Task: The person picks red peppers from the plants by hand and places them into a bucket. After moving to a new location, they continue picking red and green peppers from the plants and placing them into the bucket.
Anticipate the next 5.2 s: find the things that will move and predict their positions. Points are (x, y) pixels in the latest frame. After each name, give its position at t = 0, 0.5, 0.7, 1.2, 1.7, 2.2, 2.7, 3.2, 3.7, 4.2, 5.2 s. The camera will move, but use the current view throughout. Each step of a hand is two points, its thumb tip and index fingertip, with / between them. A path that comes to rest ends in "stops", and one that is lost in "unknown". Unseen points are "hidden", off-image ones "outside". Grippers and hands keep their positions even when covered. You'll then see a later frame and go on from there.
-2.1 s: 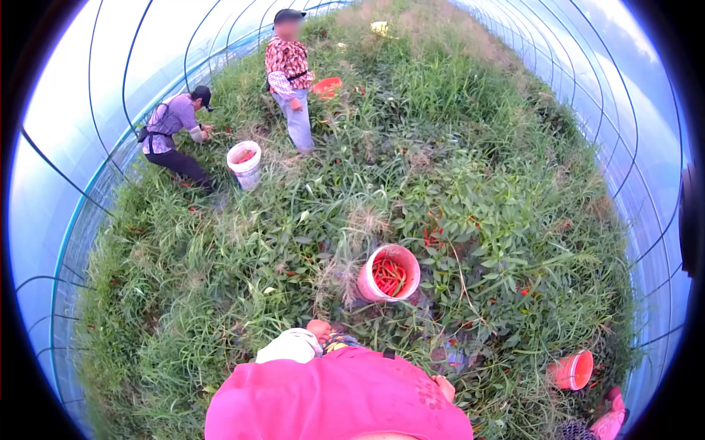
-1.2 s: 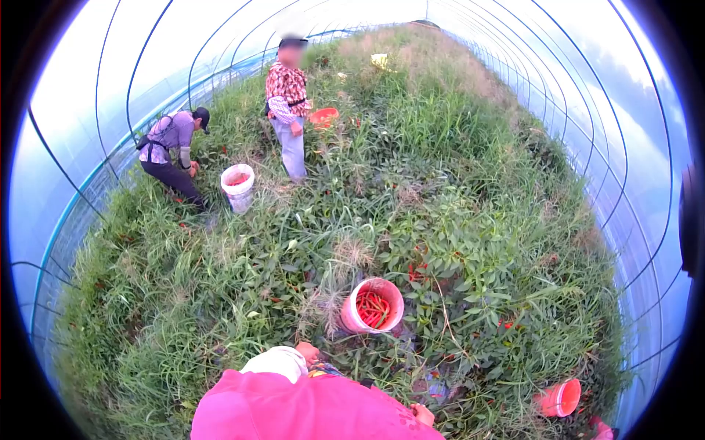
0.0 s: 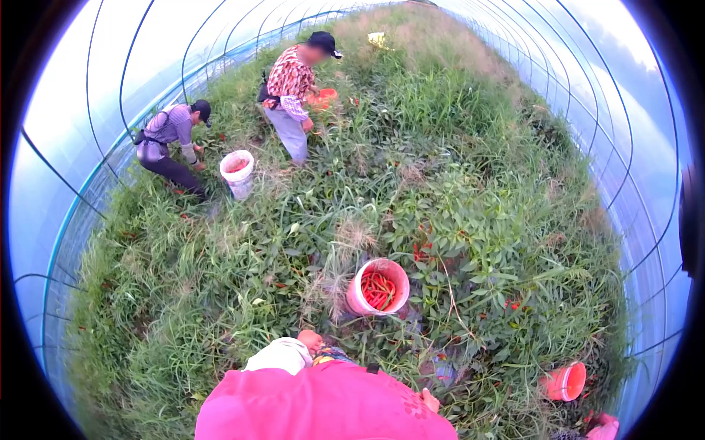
left hand: (319, 346)/(318, 347) (322, 341)/(321, 342) (323, 338)/(322, 340) (328, 336)/(326, 339) (329, 337)/(329, 342) (323, 348)/(322, 347) (322, 349)/(321, 349) (323, 341)/(324, 343) (325, 333)/(324, 334) (302, 297)/(302, 299) (392, 354)/(389, 355)
right hand: (426, 389)/(417, 395) (417, 402)/(415, 405) (415, 407)/(415, 408) (412, 408)/(410, 413) (419, 396)/(416, 403) (421, 396)/(418, 403) (418, 402)/(414, 409) (412, 413)/(415, 417) (412, 414)/(409, 417) (395, 418)/(390, 420) outside

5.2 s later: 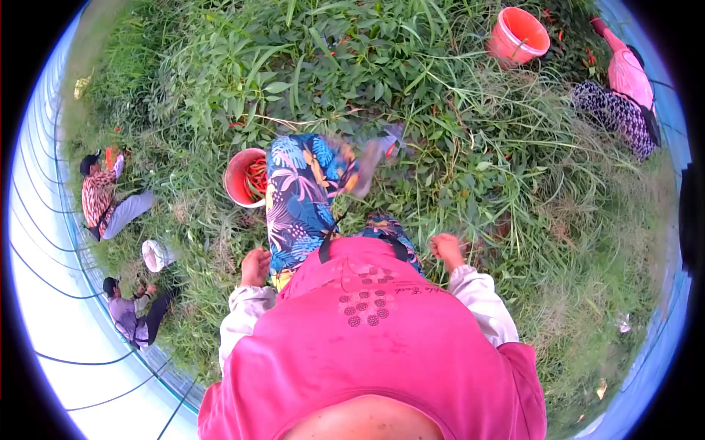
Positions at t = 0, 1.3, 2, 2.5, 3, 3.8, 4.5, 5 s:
curved red chili pepper: hidden (325, 53) (325, 53) (325, 53) (325, 53) (326, 52) (302, 77) (318, 109)
left hand: (260, 249)/(263, 248) (257, 159)/(263, 160) (290, 216)/(295, 218) (332, 158)/(335, 161) (345, 146)/(347, 148) (343, 132)/(343, 132) (300, 70)/(310, 68) (311, 105)/(318, 104)
right hand: (435, 236)/(434, 240) (416, 80)/(427, 88) (284, 33)/(287, 33) (310, 7)/(316, 10) outside (338, 46)/(338, 40) (312, 57)/(312, 57) (313, 31)/(310, 35)

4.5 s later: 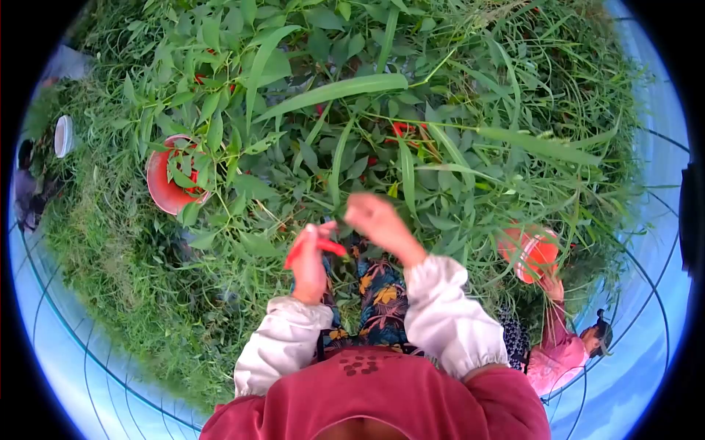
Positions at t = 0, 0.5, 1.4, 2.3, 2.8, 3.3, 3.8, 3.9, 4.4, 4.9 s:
curved red chili pepper: (314, 244) (300, 274) (341, 231) (400, 231) (401, 233) (399, 237) (392, 236) (392, 242) (382, 239) (386, 239)
first bunch of red chili peppers: (416, 128) (416, 128) (416, 128) (427, 161) (477, 164) (428, 150) (454, 168) (453, 167) (466, 151) (378, 136)
left hand: (319, 231)/(334, 233) (296, 258)/(304, 262) (358, 224)/(362, 221) (400, 221)/(403, 212) (400, 222)/(403, 213) (394, 225)/(400, 213) (393, 223)/(397, 214) (391, 223)/(395, 214) (385, 223)/(389, 215) (389, 227)/(395, 212)
right hand: (352, 227)/(351, 203) (395, 109)/(386, 110) (402, 212)/(410, 196) (424, 174)/(431, 171) (452, 183)/(448, 181) (413, 160)/(412, 167) (445, 178)/(440, 179) (446, 181)/(440, 182) (491, 196)/(482, 197) (379, 155)/(379, 157)

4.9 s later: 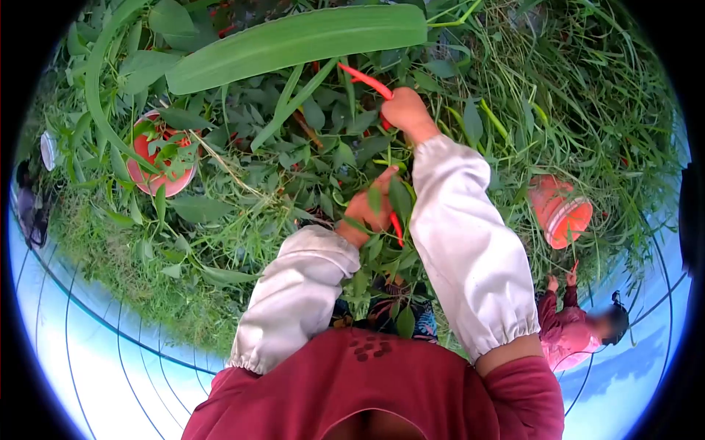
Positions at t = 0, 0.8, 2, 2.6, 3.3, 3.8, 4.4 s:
first bunch of red chili peppers: (377, 88) (405, 94) (255, 231) hidden hidden hidden hidden
left hand: (400, 207)/(409, 187) (400, 200)/(408, 188) (268, 233)/(272, 218) (181, 237)/(183, 232) (384, 145)/(395, 130) (383, 162)/(393, 137) (379, 160)/(395, 140)
right hand: (385, 105)/(386, 107) (395, 109)/(397, 113) (284, 259)/(279, 226) (393, 115)/(397, 104) (385, 157)/(393, 139) (391, 118)/(394, 113) (399, 113)/(401, 118)

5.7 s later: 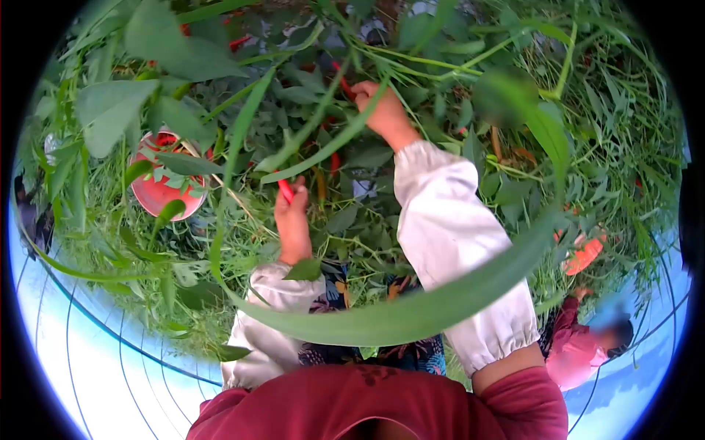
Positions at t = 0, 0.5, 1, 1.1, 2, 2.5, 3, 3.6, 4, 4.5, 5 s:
second bunch of red chili peppers: (286, 191) (308, 189) (313, 192) (315, 200) (351, 207) (341, 195) (337, 178) (330, 197) (329, 202) (322, 200) (324, 205)
left hand: (304, 188)/(305, 183) (321, 199)/(317, 194) (323, 198)/(320, 194) (324, 198)/(320, 193) (347, 220)/(349, 208) (345, 209)/(343, 200) (343, 194)/(345, 194) (345, 203)/(343, 193) (347, 203)/(344, 195) (338, 207)/(323, 188) (338, 203)/(332, 199)
right hand: (360, 93)/(357, 88) (354, 130)/(350, 125) (334, 161)/(339, 160) (336, 166)/(342, 168) (382, 162)/(370, 162) (360, 165)/(370, 163) (349, 207)/(358, 204) (423, 182)/(428, 181) (390, 237)/(393, 231) (373, 158)/(372, 164) (392, 192)/(394, 197)

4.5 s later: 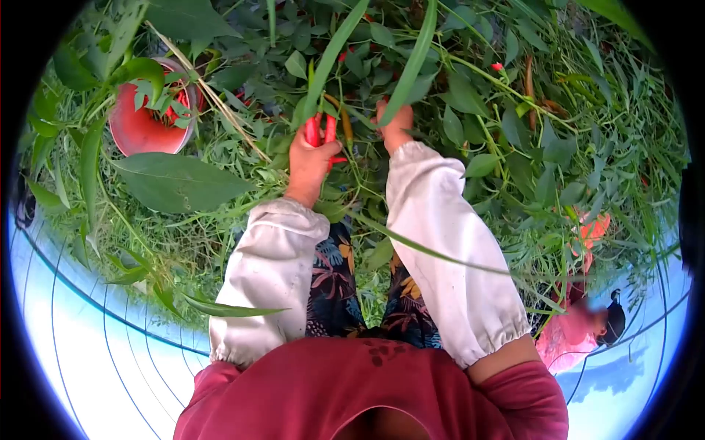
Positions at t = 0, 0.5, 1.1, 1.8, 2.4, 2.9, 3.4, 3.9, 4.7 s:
second bunch of red chili peppers: (321, 134) (323, 138) (290, 127) (309, 128) (311, 138) (312, 147) (314, 135) stops
long red chili pepper: hidden hidden hidden hidden (356, 1) (380, 23) (379, 23) (376, 23) hidden
left hand: (339, 142)/(323, 122) (340, 136)/(332, 132) (310, 134)/(302, 129) (328, 134)/(319, 130) (329, 143)/(316, 134) (334, 147)/(321, 136) (332, 141)/(319, 129) (331, 143)/(319, 131) (338, 146)/(329, 135)
right hand: (380, 99)/(378, 106) (400, 136)/(401, 141) (362, 98)/(357, 95) (348, 80)/(349, 91) (382, 17)/(379, 10) (394, 62)/(394, 56) (392, 44)/(399, 48) (387, 46)/(393, 48) (333, 66)/(334, 69)

